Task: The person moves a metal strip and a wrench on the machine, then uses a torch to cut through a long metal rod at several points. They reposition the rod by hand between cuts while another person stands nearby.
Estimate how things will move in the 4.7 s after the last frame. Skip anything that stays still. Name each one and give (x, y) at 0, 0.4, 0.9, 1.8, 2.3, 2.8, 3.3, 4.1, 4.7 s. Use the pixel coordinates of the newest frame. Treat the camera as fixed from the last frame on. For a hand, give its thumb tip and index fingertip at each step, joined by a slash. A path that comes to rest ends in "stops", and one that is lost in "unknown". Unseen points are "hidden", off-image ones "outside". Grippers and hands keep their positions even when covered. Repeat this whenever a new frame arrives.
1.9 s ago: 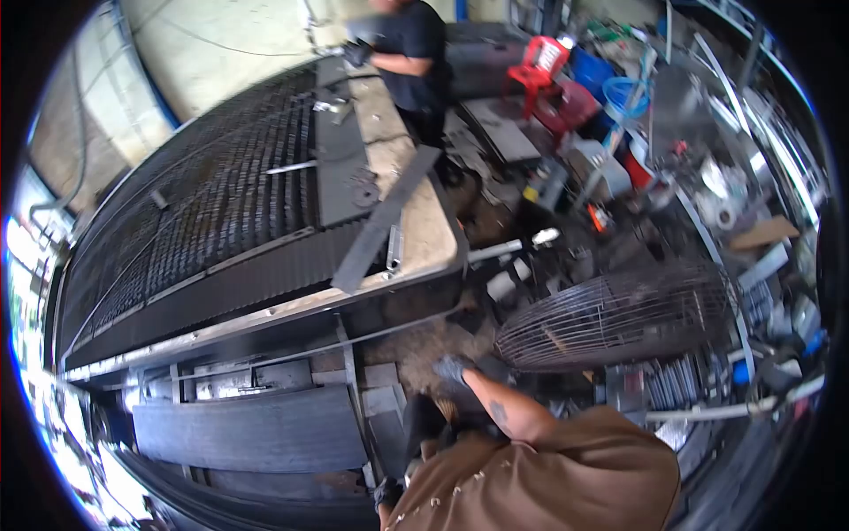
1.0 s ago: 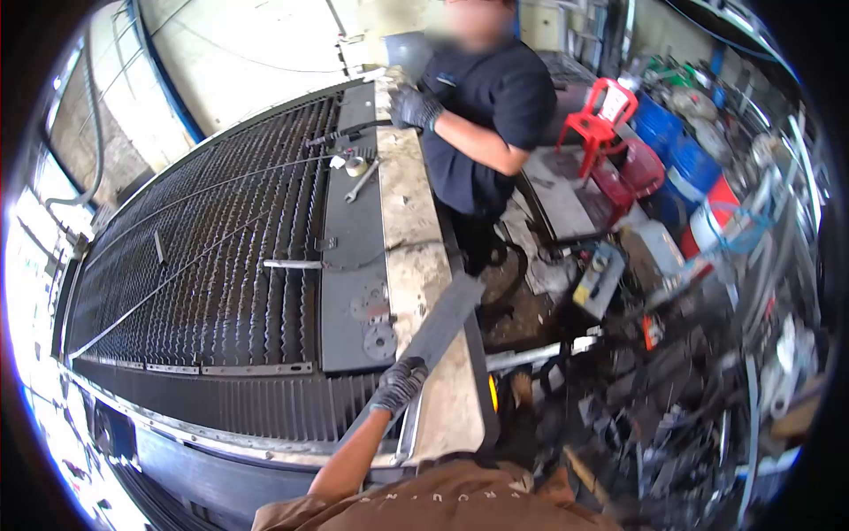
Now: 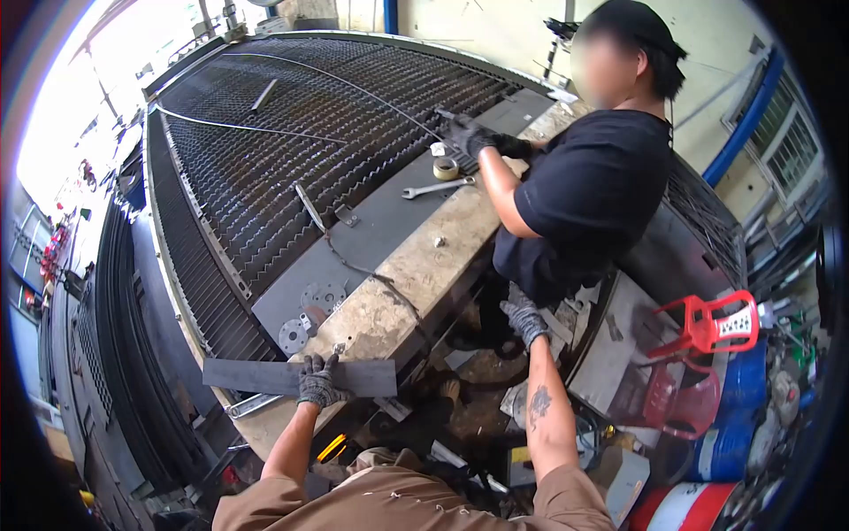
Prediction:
flat dark metal strip: (300, 378) (299, 383) (273, 385) stops
long thin metal rod: (245, 129) (245, 129) (245, 129) (245, 129) (245, 129) (245, 129) (280, 106) (247, 102) (218, 99)
left hand: (350, 398)/(332, 354) (348, 385)/(336, 351) (474, 342)/(461, 345) (469, 293)/(467, 309) (428, 253)/(429, 265) (358, 186)/(360, 193) (324, 136)/(318, 143) (201, 152)/(194, 160) (207, 149)/(206, 159)
right hand: (501, 303)/(509, 290) (533, 256)/(527, 244) (547, 255)/(534, 252) (551, 250)/(550, 249) (533, 170)/(529, 163) (455, 194)/(458, 197) (417, 124)/(421, 124) (444, 58)/(448, 60) (474, 124)/(479, 128)

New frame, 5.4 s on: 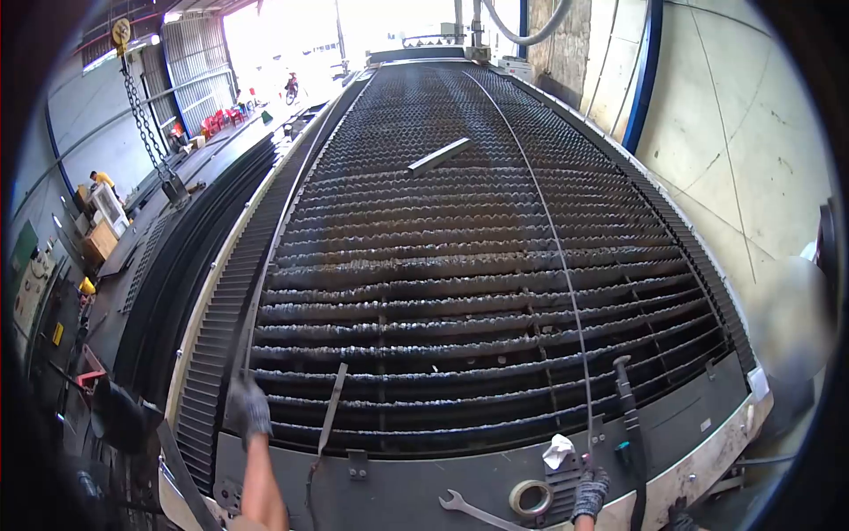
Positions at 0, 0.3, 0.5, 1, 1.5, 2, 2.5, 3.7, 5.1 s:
long thin metal rod: (547, 219) (560, 225) (582, 234) (635, 405) (618, 344) stops
long thin metal rod: (289, 199) (293, 218) (268, 229) (263, 311) (313, 282) (315, 300) (308, 315) (302, 320) (306, 305)
black cutting torch with hose: (626, 394) (626, 394) (626, 394) (626, 394) (626, 394) (632, 384) (617, 408) (588, 418) (580, 417)
left hand: (246, 372)/(239, 383) (249, 505)/(251, 507) (269, 529)/outside outside outside outside outside outside outside
right hand: (590, 467)/(592, 469) (582, 497)/(585, 498) outside outside (620, 509)/(629, 505) (631, 405)/(641, 382) (617, 431)/(627, 405) (582, 433)/(598, 415) (571, 442)/(588, 413)

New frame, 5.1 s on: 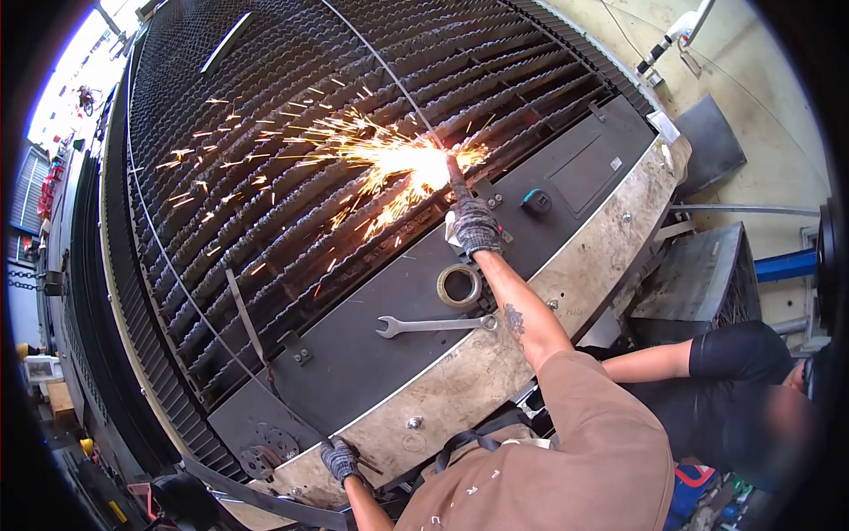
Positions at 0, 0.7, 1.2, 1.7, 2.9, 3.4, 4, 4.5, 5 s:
long thin metal rod: (162, 250) (156, 240) (159, 249) (159, 248) (149, 289) (153, 320) hidden (167, 187) (167, 298)
black cutting torch with hose: (459, 186) (458, 189) (474, 182) (507, 166) (788, 394) (662, 459) (670, 318) (628, 309) (287, 457)
left hand: (334, 437)/(338, 441) (333, 436)/(338, 442) (338, 437)/(338, 440) (335, 435)/(339, 441) (304, 422)/(311, 420) (303, 425)/(316, 424) unknown
right hand: (458, 212)/(458, 176) (458, 214)/(454, 180) (469, 193)/(470, 170) (510, 206)/(512, 173) (756, 384)/(802, 316) (647, 445)/(669, 401) (639, 337)/(653, 292) (610, 332)/(616, 290) (442, 411)/(446, 359)

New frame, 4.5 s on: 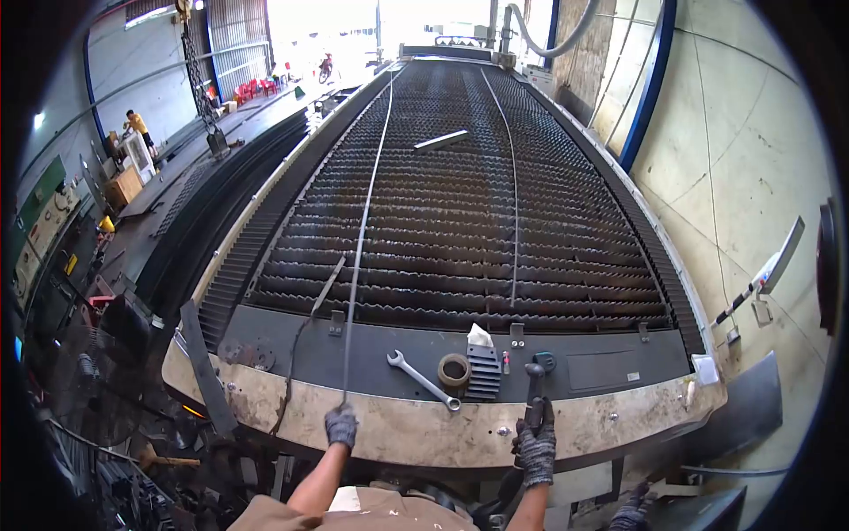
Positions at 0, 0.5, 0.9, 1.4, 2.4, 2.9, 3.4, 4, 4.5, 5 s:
long thin metal rod: (371, 186) (313, 227) (314, 228) (318, 237) stops
black cutting torch with hose: (535, 398) (409, 214) (311, 225) (328, 267) stops
left hand: (346, 403)/(352, 411) (305, 438)/(309, 442) (316, 449)/(322, 450) (315, 450)/(321, 452) (318, 453)/(323, 454) (313, 448)/(319, 451) stops
right hand: (519, 425)/(543, 403) (412, 254)/(426, 212) (310, 235)/(306, 218) (327, 275)/(325, 261) stops

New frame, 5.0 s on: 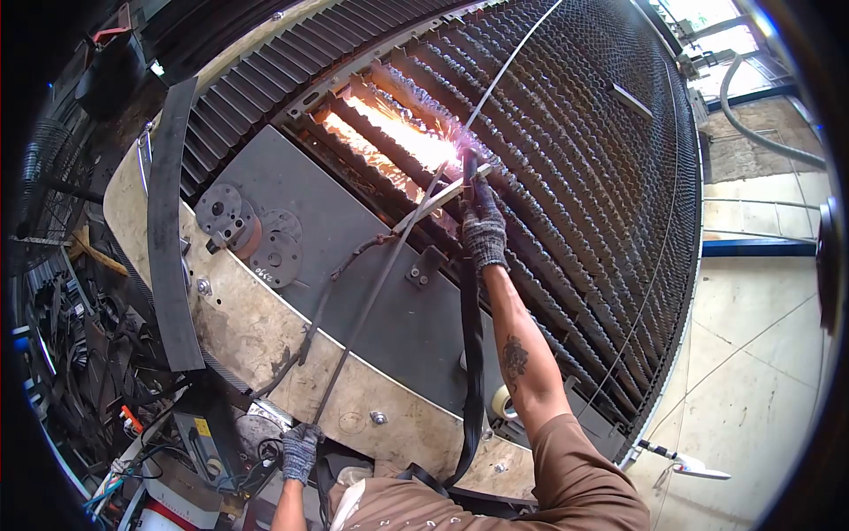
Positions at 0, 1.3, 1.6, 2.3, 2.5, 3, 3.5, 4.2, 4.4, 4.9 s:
long thin metal rod: (669, 226) (669, 226) (669, 226) (669, 226) (669, 226) (669, 226) (669, 226) (676, 232) (677, 246) (697, 243)
long thin metal rod: (474, 117) (611, 79) (611, 79) (611, 79) (611, 79) (611, 79) (611, 79) (593, 92) (600, 83) (627, 50)
black cutting torch with hose: (470, 182) (567, 388) (509, 474) (479, 507) (471, 503) (496, 425) (485, 417) stops
short thin metal rod piece: hidden (500, 324) (630, 478) (620, 490) (618, 514) outside hidden hidden hidden hidden
left hand: (314, 428)/(320, 435) (307, 425)/(311, 432) (476, 461)/(462, 466) (554, 496)/(544, 495) (595, 512)/(597, 497) (481, 296)/(463, 284) (415, 235)/(406, 221) (504, 130)/(483, 118) (492, 105)/(482, 100) (533, 16)/(521, 17)
right hand: (466, 201)/(478, 176) (560, 432)/(587, 416) (506, 498)/(520, 491) (471, 521)/(486, 517) (461, 521)/(479, 515) (493, 458)/(511, 440) (536, 438)/(549, 430) (605, 370)/(611, 371) (620, 374)/(619, 378) (667, 377)/(664, 383)

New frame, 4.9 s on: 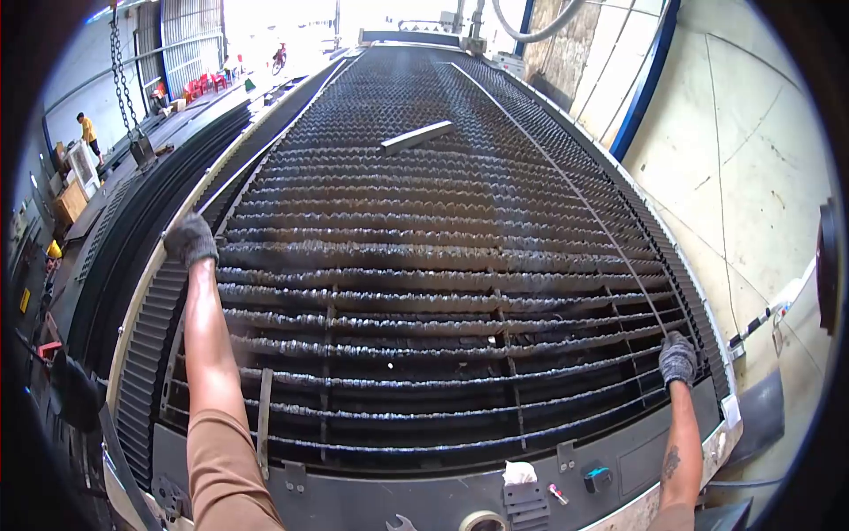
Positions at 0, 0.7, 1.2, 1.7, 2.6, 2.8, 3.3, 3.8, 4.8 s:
long thin metal rod: (564, 179) (557, 200) (570, 216) (569, 224) (662, 469) (641, 433) stops
long thin metal rod: (276, 142) (259, 143) (242, 154) (211, 149) (269, 296) (279, 313) (238, 360) (273, 385) (284, 379)
black cutting torch with hose: outside outside outside outside outside outside (600, 488) (582, 465) (579, 466)
left hand: (192, 222)/(191, 230) (168, 234)/(164, 240) (136, 277)/(132, 288) (141, 297)/(139, 315) (245, 509)/(237, 507) (269, 522)/(270, 525) outside stops
right hand: (669, 336)/(673, 341) (656, 376)/(662, 378) (647, 498)/(647, 498) outside/(615, 529) outside outside (595, 525)/(613, 503) (579, 490)/(599, 472) (573, 492)/(597, 476)

